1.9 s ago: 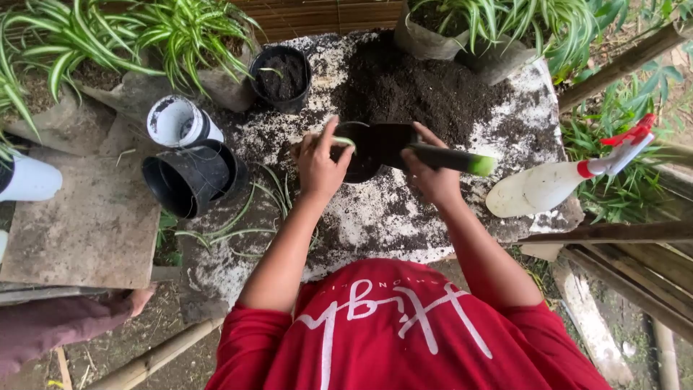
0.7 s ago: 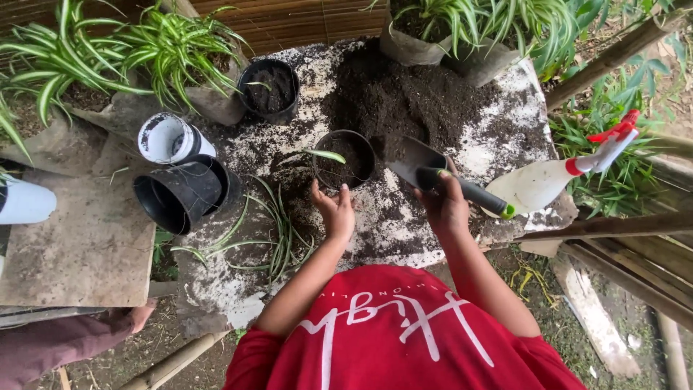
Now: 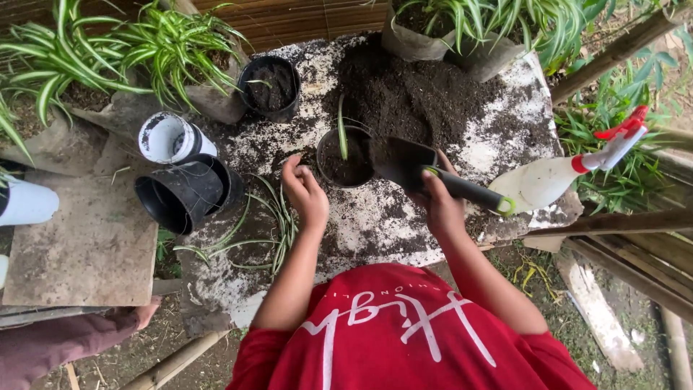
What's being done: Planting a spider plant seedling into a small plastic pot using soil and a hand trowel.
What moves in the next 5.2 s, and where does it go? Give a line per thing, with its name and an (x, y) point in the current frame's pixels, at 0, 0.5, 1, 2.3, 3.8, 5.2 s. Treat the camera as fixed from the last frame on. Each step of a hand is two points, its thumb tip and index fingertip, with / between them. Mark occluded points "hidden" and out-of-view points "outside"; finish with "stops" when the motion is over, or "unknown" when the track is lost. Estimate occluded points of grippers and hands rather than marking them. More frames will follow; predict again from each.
black hand trowel with green-tipped handle: (431, 175) (397, 179) (454, 187) (404, 186) (465, 178) (439, 175)
small black pot with long-leaf seedling: (348, 156) (342, 154) (342, 157) (348, 160) (361, 159) (361, 160)
left hand: (304, 167)/(297, 156) (355, 189)/(340, 169) (326, 187)/(332, 184) (379, 209)/(349, 180) (365, 176)/(349, 149) (374, 193)/(359, 169)
right hand: (424, 170)/(440, 149) (389, 185)/(395, 154) (452, 183)/(468, 175) (395, 190)/(411, 158) (472, 178)/(484, 163) (431, 167)/(446, 157)

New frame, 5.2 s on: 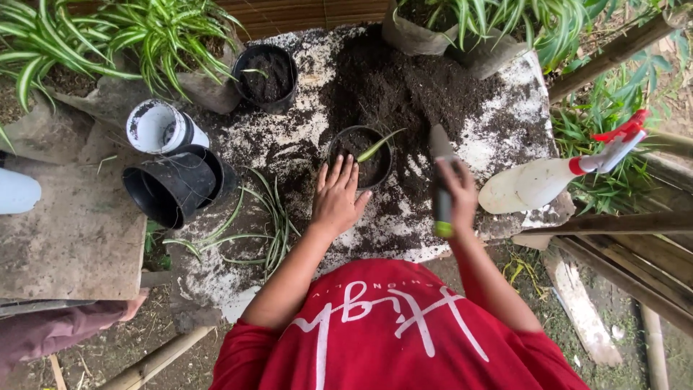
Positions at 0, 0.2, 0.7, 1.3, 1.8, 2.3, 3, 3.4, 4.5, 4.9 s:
black hand trowel with green-tipped handle: (442, 175) (411, 174) stops
small black pot with long-leaf seedling: (361, 157) (360, 157) (360, 155) (357, 153) (358, 155) (361, 154) (359, 155) (360, 157) (338, 126) (311, 102)
white spray bottle with red trigger: (541, 182) (541, 182) (541, 182) (541, 182) (541, 182) (541, 182) (541, 182) (541, 182) (472, 210) (458, 229)
left hand: (373, 191)/(358, 166) (369, 191)/(352, 162) (358, 214)/(351, 153) (359, 207)/(353, 145) (353, 211)/(350, 156) (353, 228)/(343, 167) (362, 216)/(350, 155) (330, 139)/(341, 134) (335, 87)/(336, 83) (303, 55)/(306, 51)
right hand: (433, 167)/(447, 157) (418, 195)/(404, 169) (352, 209)/(362, 169) (343, 199)/(356, 144) (350, 213)/(364, 159) (372, 211)/(351, 177) (373, 178)/(357, 149) (538, 197)/(552, 192) (479, 180)/(472, 162) (453, 214)/(430, 194)

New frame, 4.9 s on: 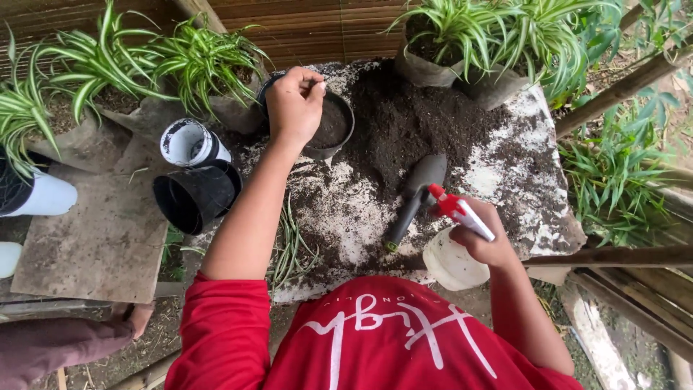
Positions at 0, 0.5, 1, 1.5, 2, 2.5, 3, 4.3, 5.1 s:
small black pot with long-leaf seedling: (326, 125) (325, 123) (322, 123) (320, 125) (318, 126) (314, 126) (311, 127) (276, 154) (278, 148)
small black pot with tiny seedling: (267, 92) (267, 92) (267, 92) (267, 92) (267, 92) (267, 92) (267, 92) (267, 92) (291, 100)
white spray bottle with red trigger: (461, 248) (472, 256) (467, 254) (473, 254) (470, 253) (468, 253) (470, 254) (505, 217) (505, 217)
left hand: (321, 84)/(324, 80) (318, 82)/(323, 79) (314, 81)/(319, 79) (312, 83)/(316, 82) (307, 84)/(311, 82) (303, 84)/(308, 81) (298, 88)/(303, 85) (259, 129)/(256, 126) (264, 120)/(263, 116)
right hand: (456, 233)/(434, 213) (464, 233)/(446, 219) (462, 229)/(451, 218) (478, 222)/(456, 219) (488, 218)/(461, 227) (489, 219)/(466, 233) (487, 210)/(459, 224) (546, 218)/(599, 220) (315, 117)/(317, 120)

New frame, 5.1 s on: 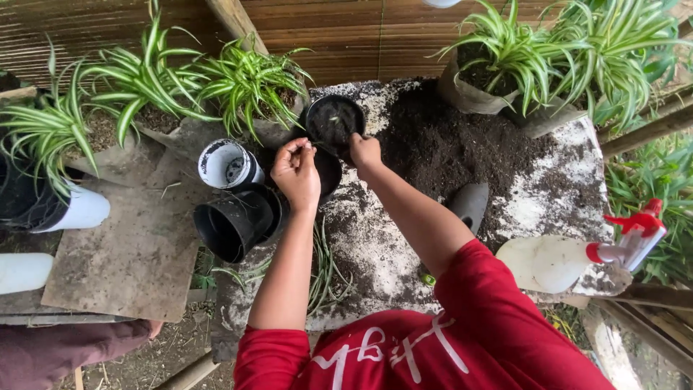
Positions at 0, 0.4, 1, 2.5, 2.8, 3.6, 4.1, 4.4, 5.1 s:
black hand trowel with green-tipped handle: (463, 214) (463, 214) (460, 228) (467, 262) (437, 205) (475, 199) (481, 195) (515, 208) (459, 176)
small black pot with long-leaf seedling: (319, 173) (318, 155) stops
small black pot with tiny seedling: (334, 122) (353, 114) stops
black plastic pot with drainage holes: (231, 225) (231, 225) (235, 223) (333, 243) (358, 239) (378, 233) (376, 234) (374, 233) (370, 217)
left hand: (307, 145)/(307, 141) (301, 140)/(301, 134) (268, 240)/(226, 235) (338, 283)/(341, 277) (357, 276)/(360, 271) (384, 269)/(359, 239) (364, 242)/(339, 222) (359, 242)/(341, 222) (351, 236)/(338, 216)
right hand: (352, 135)/(351, 138) (360, 134)/(368, 133) (451, 246)/(467, 226) (491, 296)/(479, 269) (445, 242)/(448, 218) (473, 226)/(480, 219) (474, 215)/(468, 209) (498, 225)/(497, 217) (450, 218)/(462, 189)

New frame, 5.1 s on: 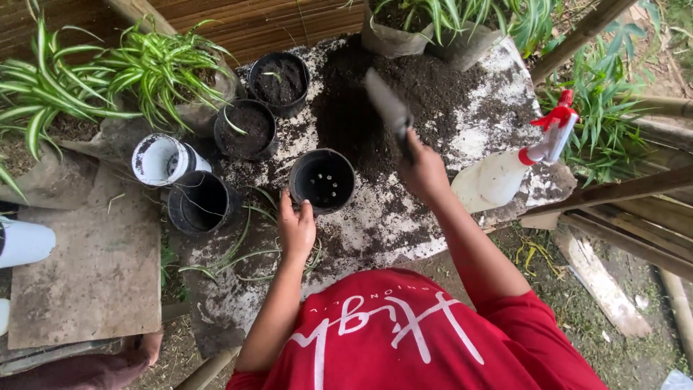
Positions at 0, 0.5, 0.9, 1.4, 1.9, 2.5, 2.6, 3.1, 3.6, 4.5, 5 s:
black hand trowel with green-tipped handle: (397, 121) (378, 106) (390, 148) (385, 142) (398, 164) (397, 169) (400, 172) (418, 168) (412, 161) (389, 153) (410, 200)
black plastic pot with drainage holes: (322, 181) (308, 186) (291, 191) (299, 193) (322, 182) (323, 179) (323, 179) (331, 162) (331, 163) (328, 164) (310, 177)
left hand: (307, 203)/(291, 188) (294, 210)/(274, 198) (279, 218)/(262, 203) (287, 218)/(271, 203) (308, 204)/(279, 184) (342, 215)/(290, 176) (345, 213)/(293, 177) (346, 198)/(298, 161) (346, 197)/(300, 159) (347, 197)/(300, 158) (293, 202)/(281, 184)
right hand: (396, 162)/(401, 132) (390, 140)/(388, 114) (416, 181)/(406, 159) (413, 174)/(401, 153) (424, 196)/(420, 160) (397, 201)/(402, 162) (410, 212)/(417, 168) (438, 167)/(432, 162) (438, 160)/(428, 152) (390, 160)/(389, 149) (434, 197)/(426, 196)

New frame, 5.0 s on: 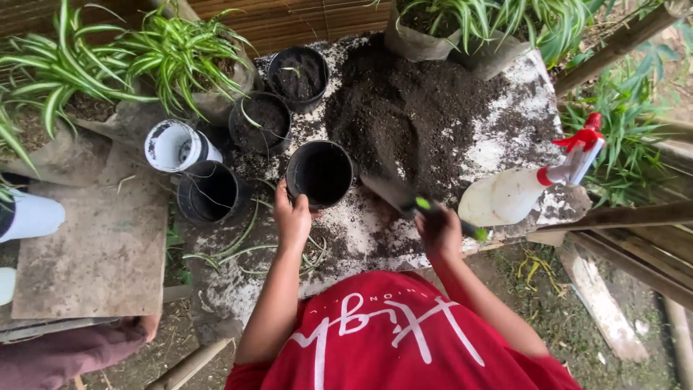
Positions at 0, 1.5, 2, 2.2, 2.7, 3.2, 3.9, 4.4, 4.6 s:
black hand trowel with green-tipped handle: (418, 206) (430, 172) (439, 166) (436, 168) (381, 167) (359, 169) (423, 177) (436, 165) (436, 145)
black plastic pot with drainage holes: (319, 174) (338, 169) stops
left hand: (300, 199)/(290, 179) (357, 201)/(308, 158) (352, 198)/(312, 153) (352, 200)/(311, 154) stops
right hand: (443, 206)/(434, 204) (441, 172)/(442, 173) (461, 173)/(458, 164) (470, 173)/(461, 162) (372, 181)/(370, 160) (353, 183)/(349, 171) (437, 187)/(442, 172) (456, 166)/(448, 168) (434, 152)/(445, 140)

